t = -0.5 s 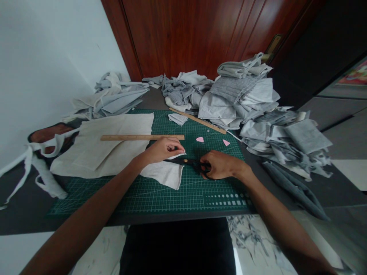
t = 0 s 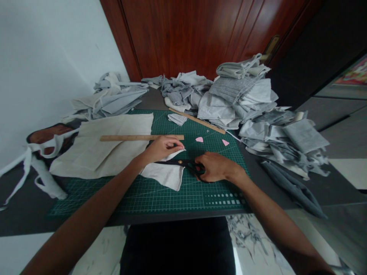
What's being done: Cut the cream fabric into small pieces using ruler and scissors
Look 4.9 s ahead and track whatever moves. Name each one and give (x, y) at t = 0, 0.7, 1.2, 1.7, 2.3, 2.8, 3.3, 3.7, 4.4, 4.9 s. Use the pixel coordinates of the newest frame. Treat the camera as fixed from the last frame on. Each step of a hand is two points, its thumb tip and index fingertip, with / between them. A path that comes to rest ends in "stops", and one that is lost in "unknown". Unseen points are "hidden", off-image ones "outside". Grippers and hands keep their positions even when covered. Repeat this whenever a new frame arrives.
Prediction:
black tailor's scissors: (182, 163) (182, 163) (182, 163) (184, 164) (190, 159) stops
small cream fabric rectangle: (163, 175) (163, 174) (163, 175) (165, 174) (174, 169) stops
left hand: (184, 149)/(183, 150) (183, 149)/(183, 150) (182, 149)/(181, 150) (168, 149)/(171, 149) (161, 159)/(166, 156) (160, 167)/(167, 154) (161, 167)/(167, 158) (162, 160)/(166, 159) (166, 156)/(159, 161) (166, 156)/(160, 159)
right hand: (199, 178)/(201, 172) (197, 176)/(201, 173) (198, 176)/(201, 173) (201, 177)/(201, 173) (208, 172)/(208, 170) (208, 172)/(210, 170) stops

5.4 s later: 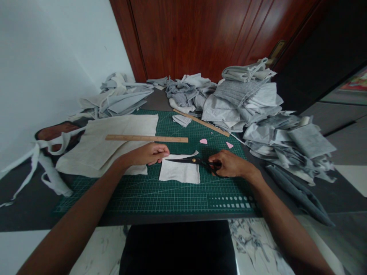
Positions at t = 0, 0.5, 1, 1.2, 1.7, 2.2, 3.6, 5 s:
right hand: (215, 172)/(216, 171) (215, 175)/(216, 172) (213, 175)/(213, 172) (212, 176)/(212, 173) (209, 176)/(210, 173) (210, 175)/(211, 173) stops

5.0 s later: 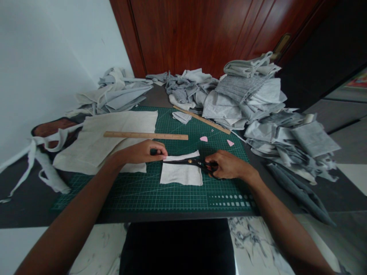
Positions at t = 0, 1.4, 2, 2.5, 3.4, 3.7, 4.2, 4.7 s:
black tailor's scissors: (192, 162) (192, 160) (192, 160) (197, 151) (201, 139) stops
small cream fabric rectangle: (181, 173) (181, 172) (181, 172) (181, 172) (181, 172) (181, 172) (181, 172) (181, 161)
narrow cream fabric strip: (183, 157) (183, 155) (183, 155) (157, 130) (154, 134) stops
left hand: (167, 159)/(165, 161) (167, 157)/(166, 160) (167, 157)/(166, 159) (151, 125)/(151, 129) (148, 127)/(151, 126) (147, 133)/(152, 119) (174, 163)/(175, 156) (175, 158)/(174, 156)
right hand: (212, 173)/(212, 172) (214, 170)/(214, 171) (215, 170)/(214, 171) (217, 164)/(217, 164) (213, 156)/(214, 153) (212, 153)/(214, 152) (209, 154)/(213, 153) (209, 154)/(213, 153)

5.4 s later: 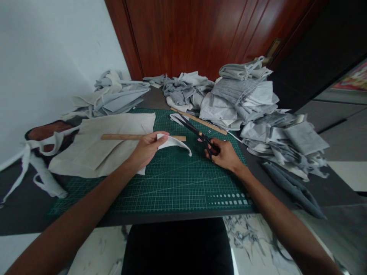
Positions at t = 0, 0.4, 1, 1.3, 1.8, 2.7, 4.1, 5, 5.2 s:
black tailor's scissors: (200, 135) (200, 135) (198, 145) (197, 146) (194, 151) (194, 152) (193, 151) (197, 145) (196, 145)
small cream fabric rectangle: (174, 143) (180, 150) (182, 155) (182, 157) (183, 160) (183, 161) (183, 161) (180, 154) (181, 155)
left hand: (170, 139)/(170, 136) (181, 148)/(182, 148) (180, 147)/(178, 149) (179, 148)/(180, 149) (182, 152)/(183, 153) (180, 153)/(183, 153) (177, 149)/(177, 155) (174, 142)/(178, 150) (178, 145)/(178, 150)
right hand: (206, 153)/(211, 152) (206, 156)/(210, 151) (211, 163)/(211, 155) (213, 164)/(211, 156) (211, 168)/(209, 160) (211, 168)/(208, 161) (210, 166)/(212, 164) (209, 163)/(210, 156) (209, 163)/(210, 156)

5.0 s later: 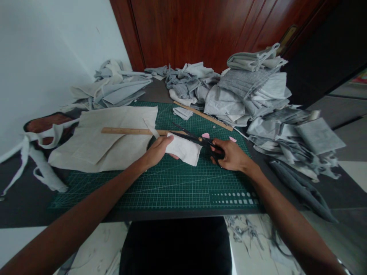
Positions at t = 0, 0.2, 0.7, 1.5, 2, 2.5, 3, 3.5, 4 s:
small cream fabric rectangle: (183, 150) (184, 151) (187, 156) stops
left hand: (177, 137)/(181, 146) (181, 140)/(181, 145) (181, 144)/(182, 148) (182, 144)/(184, 145) (181, 143)/(176, 153) (180, 143)/(176, 152) (180, 143)/(176, 151) (182, 142)/(174, 152) (180, 139)/(177, 148)

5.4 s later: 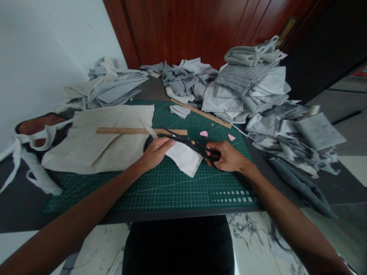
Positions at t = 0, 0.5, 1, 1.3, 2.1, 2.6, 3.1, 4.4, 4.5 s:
black tailor's scissors: (194, 144) (193, 142) (199, 134) (199, 131) (198, 123) (199, 111) (189, 115) (200, 114) (197, 116)
small cream fabric rectangle: (184, 157) (185, 157) (167, 152) (171, 150) (178, 145) (182, 147) (177, 147) (173, 142) (170, 141)
left hand: (178, 140)/(178, 148) (178, 140)/(180, 149) (176, 142)/(167, 141) (180, 145)/(170, 138) (188, 143)/(174, 134) (186, 143)/(182, 131) (186, 146)/(185, 144) (184, 139)/(181, 142) (180, 137)/(177, 137)
right hand: (208, 162)/(212, 158) (207, 161)/(213, 160) (208, 152)/(213, 152) (200, 152)/(209, 152) (190, 150)/(196, 148) (188, 141)/(194, 136) (183, 146)/(190, 140) (189, 140)/(198, 137) (191, 143)/(203, 138)

